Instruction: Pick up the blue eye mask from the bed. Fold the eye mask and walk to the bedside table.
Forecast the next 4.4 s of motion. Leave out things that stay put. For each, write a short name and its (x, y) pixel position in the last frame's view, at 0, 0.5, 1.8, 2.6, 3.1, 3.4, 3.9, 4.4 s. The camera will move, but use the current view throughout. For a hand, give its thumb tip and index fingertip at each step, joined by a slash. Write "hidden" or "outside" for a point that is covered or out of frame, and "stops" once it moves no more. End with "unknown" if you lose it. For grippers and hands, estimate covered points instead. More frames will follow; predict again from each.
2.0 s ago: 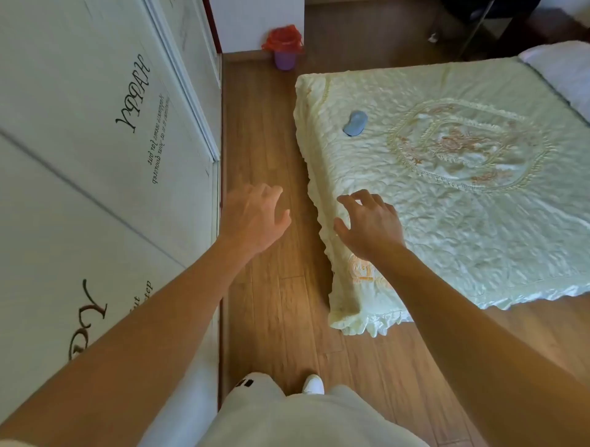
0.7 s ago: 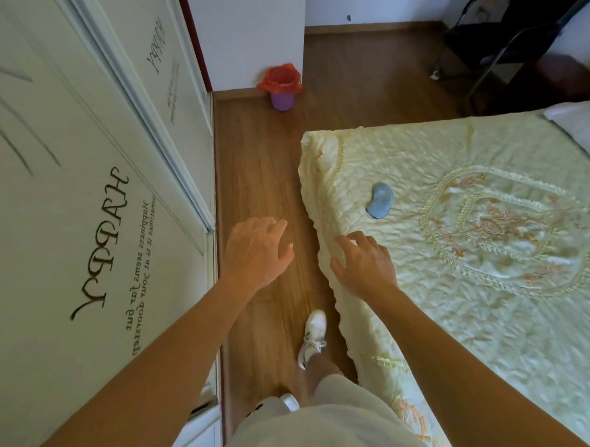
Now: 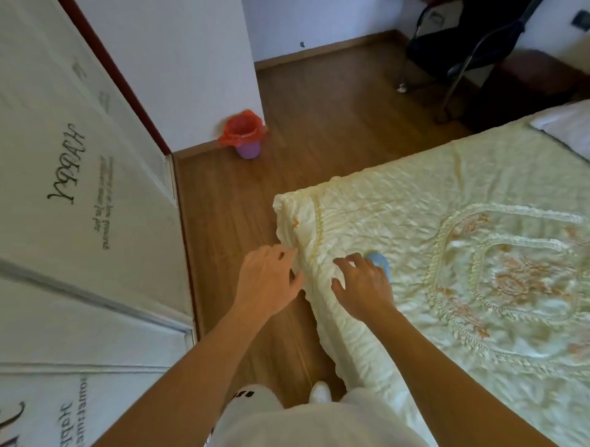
blue eye mask with black lining: (379, 266) (379, 266) (380, 276) (399, 270) (446, 211) (450, 196) (424, 185) (417, 179)
left hand: (301, 271)/(292, 253) (360, 218)/(359, 209) (366, 267)/(384, 272) (385, 270)/(386, 271) (439, 213)/(444, 218) (441, 199)/(442, 209) (427, 183)/(433, 190) (430, 156)/(435, 180)
right hand: (335, 280)/(337, 263) (389, 247)/(398, 239) (361, 292)/(384, 286) (412, 276)/(420, 276) (460, 209)/(464, 208) (462, 186)/(468, 184) (434, 190)/(435, 171) (440, 199)/(423, 178)

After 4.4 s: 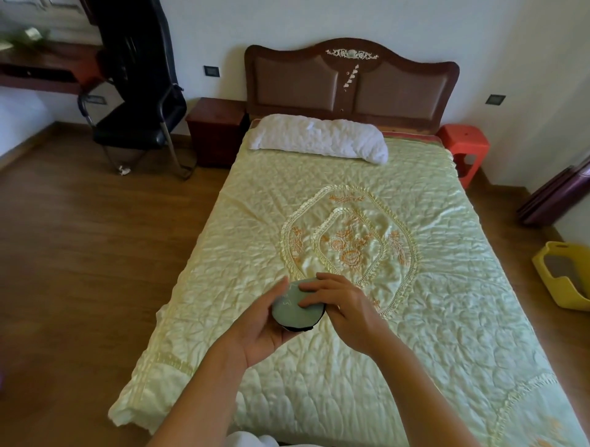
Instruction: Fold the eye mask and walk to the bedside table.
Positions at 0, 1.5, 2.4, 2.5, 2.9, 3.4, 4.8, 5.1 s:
blue eye mask with black lining: (298, 306) (198, 427) outside outside outside outside (29, 152) (80, 126)
left hand: (291, 283)/(311, 293) (200, 421)/(189, 414) outside outside outside outside (19, 139)/(28, 144) (74, 114)/(81, 119)
right hand: (329, 303)/(301, 301) (217, 399)/(212, 407) outside outside outside outside (24, 142)/(38, 153) (77, 113)/(94, 127)

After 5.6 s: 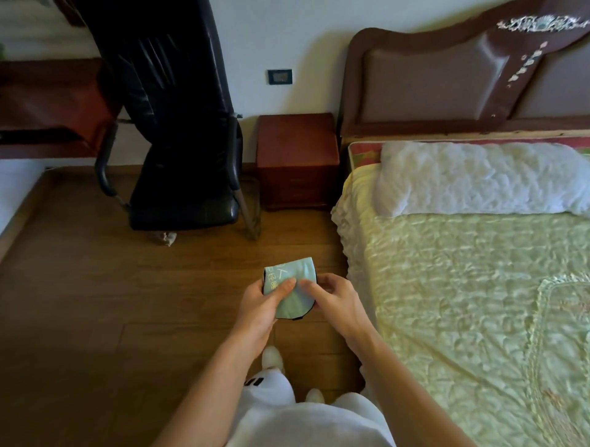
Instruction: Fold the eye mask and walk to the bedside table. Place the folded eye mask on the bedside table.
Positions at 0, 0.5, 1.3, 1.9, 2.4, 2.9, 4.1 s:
blue eye mask with black lining: (290, 288) (271, 175) (272, 84) (293, 48) (291, 66) (290, 118) (292, 131)
left hand: (295, 281)/(290, 276) (273, 169)/(270, 170) (275, 80)/(274, 80) (294, 44)/(292, 50) (293, 64)/(290, 71) (290, 118)/(289, 120) (295, 143)/(294, 136)
right hand: (301, 279)/(304, 283) (283, 168)/(286, 183) (286, 74)/(285, 97) (300, 40)/(299, 60) (300, 58)/(301, 72) (304, 115)/(304, 123) (307, 154)/(311, 147)

